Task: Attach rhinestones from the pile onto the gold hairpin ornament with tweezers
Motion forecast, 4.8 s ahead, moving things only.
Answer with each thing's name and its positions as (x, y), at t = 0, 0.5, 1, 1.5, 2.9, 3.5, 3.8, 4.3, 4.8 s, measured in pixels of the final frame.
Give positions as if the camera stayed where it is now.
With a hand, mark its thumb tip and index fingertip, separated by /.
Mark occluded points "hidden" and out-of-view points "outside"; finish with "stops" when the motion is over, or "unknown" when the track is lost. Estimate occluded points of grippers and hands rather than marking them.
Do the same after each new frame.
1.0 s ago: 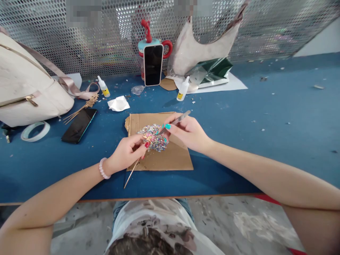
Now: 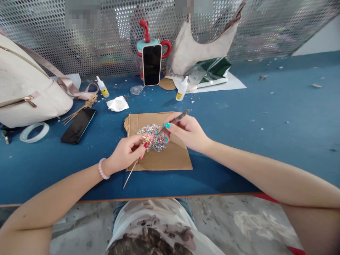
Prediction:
right hand: (166, 124)/(166, 126) (166, 124)/(166, 127) (165, 125)/(165, 127) (166, 124)/(167, 125) (165, 126)/(166, 129) (168, 129)/(164, 129) (167, 132)/(163, 132) stops

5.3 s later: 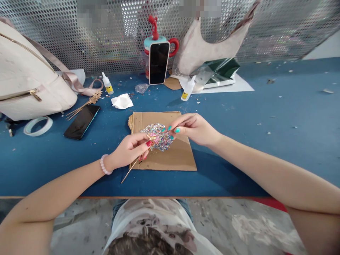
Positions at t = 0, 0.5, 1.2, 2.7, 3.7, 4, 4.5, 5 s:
metal tweezers: (177, 125) (178, 126) (180, 121) (178, 122) (180, 122) (180, 132) (180, 139) (180, 139)
right hand: (174, 132)/(170, 131) (174, 132)/(171, 131) (180, 124)/(172, 126) (172, 127)/(170, 127) (171, 130)/(172, 125) (170, 133)/(167, 136) (170, 138)/(164, 142) (171, 139)/(165, 144)

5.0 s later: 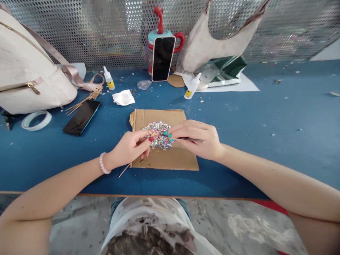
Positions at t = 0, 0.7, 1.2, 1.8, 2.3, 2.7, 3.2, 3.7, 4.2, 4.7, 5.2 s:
metal tweezers: (184, 138) (185, 138) (186, 119) (183, 120) stops
left hand: (157, 142)/(154, 148) (156, 143)/(154, 149) (155, 144)/(152, 151) stops
right hand: (175, 137)/(168, 143) (175, 136)/(170, 142) (175, 125)/(176, 122) (173, 126)/(176, 123) (171, 127)/(174, 125) stops

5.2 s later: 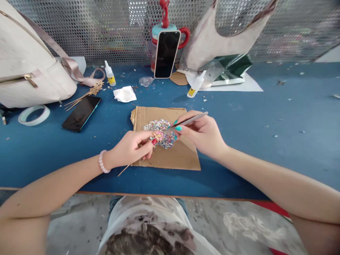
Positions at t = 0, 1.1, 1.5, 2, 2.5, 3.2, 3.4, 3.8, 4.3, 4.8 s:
gold hairpin with pink flower ornament: (156, 136) (141, 127) (142, 123) (140, 121) (142, 129) stops
metal tweezers: (186, 121) (185, 119) (182, 117) (176, 126) (176, 126) (177, 127) (178, 126) (178, 127) (176, 125) (176, 125)
left hand: (154, 142)/(152, 152) (145, 137)/(151, 135) (145, 130)/(148, 133) (140, 125)/(145, 129) (140, 133)/(142, 136) (140, 132)/(144, 134) stops
right hand: (176, 127)/(177, 125) (177, 117)/(177, 120) (171, 122)/(171, 125) (169, 128)/(165, 130) stops

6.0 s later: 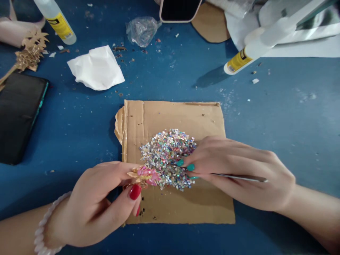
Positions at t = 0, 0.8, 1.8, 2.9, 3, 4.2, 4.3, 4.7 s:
metal tweezers: (219, 175) (219, 180) (217, 175) (226, 177) (227, 178) (227, 177) (227, 177) (233, 181)
left hand: (137, 186)/(142, 202) (137, 183)/(135, 206) (136, 185)/(143, 206) (134, 183)/(144, 198) (133, 185)/(147, 197) (135, 186)/(154, 191) (134, 183)/(151, 191) (135, 187)/(152, 193)
right hand: (195, 170)/(194, 178) (198, 172)/(190, 179) (197, 166)/(188, 172) (202, 169)/(195, 175) (203, 168)/(195, 175) stops

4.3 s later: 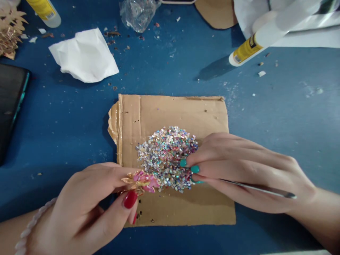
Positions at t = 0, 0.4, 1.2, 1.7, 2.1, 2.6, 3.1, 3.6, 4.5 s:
metal tweezers: (233, 182) (239, 187) (240, 181) (244, 179) (242, 177) (246, 179) (243, 179) (244, 180) (245, 181)
left hand: (129, 189)/(148, 200) (130, 193)/(149, 202) (128, 193)/(141, 211) (129, 190)/(149, 200) (129, 192)/(156, 191) (129, 191)/(146, 204) (129, 190)/(137, 210) (128, 192)/(132, 217) (129, 191)/(140, 210)
right hand: (205, 171)/(199, 181) (207, 171)/(198, 181) (207, 168)/(203, 177) (208, 168)/(206, 176) (207, 166)/(204, 178) (206, 165)/(203, 177) (205, 167)/(203, 174) (208, 165)/(202, 176) (209, 168)/(203, 176)

